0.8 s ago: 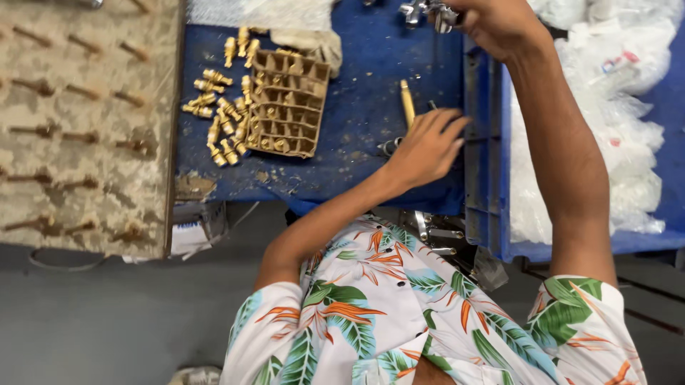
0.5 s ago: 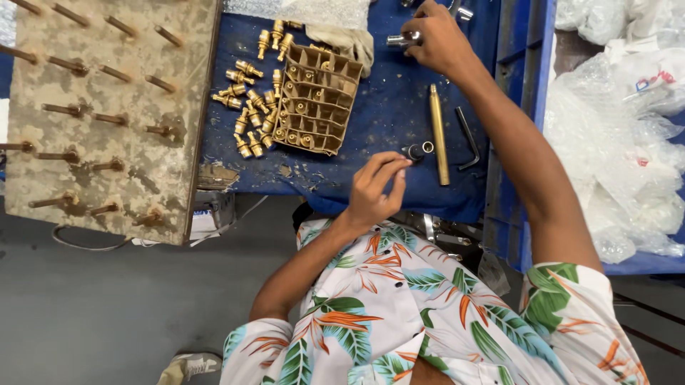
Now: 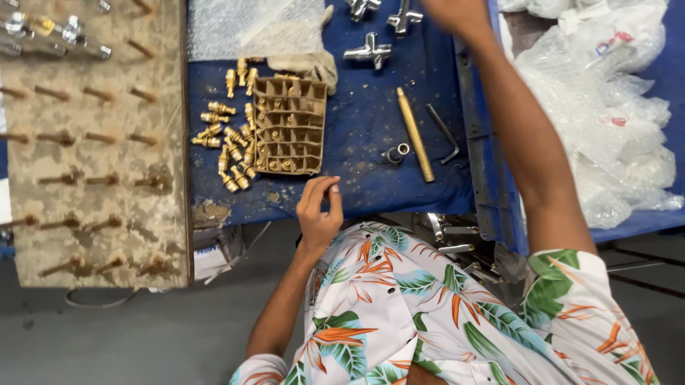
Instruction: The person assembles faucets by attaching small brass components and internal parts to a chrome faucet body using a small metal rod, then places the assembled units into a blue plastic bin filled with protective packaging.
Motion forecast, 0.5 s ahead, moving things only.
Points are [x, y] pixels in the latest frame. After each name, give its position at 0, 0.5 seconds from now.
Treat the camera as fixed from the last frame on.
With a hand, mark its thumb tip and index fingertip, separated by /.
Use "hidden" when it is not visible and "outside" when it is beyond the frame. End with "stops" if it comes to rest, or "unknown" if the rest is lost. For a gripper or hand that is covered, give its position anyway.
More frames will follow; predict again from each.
left hand: [332, 185]/[334, 177] [320, 188]/[321, 180]

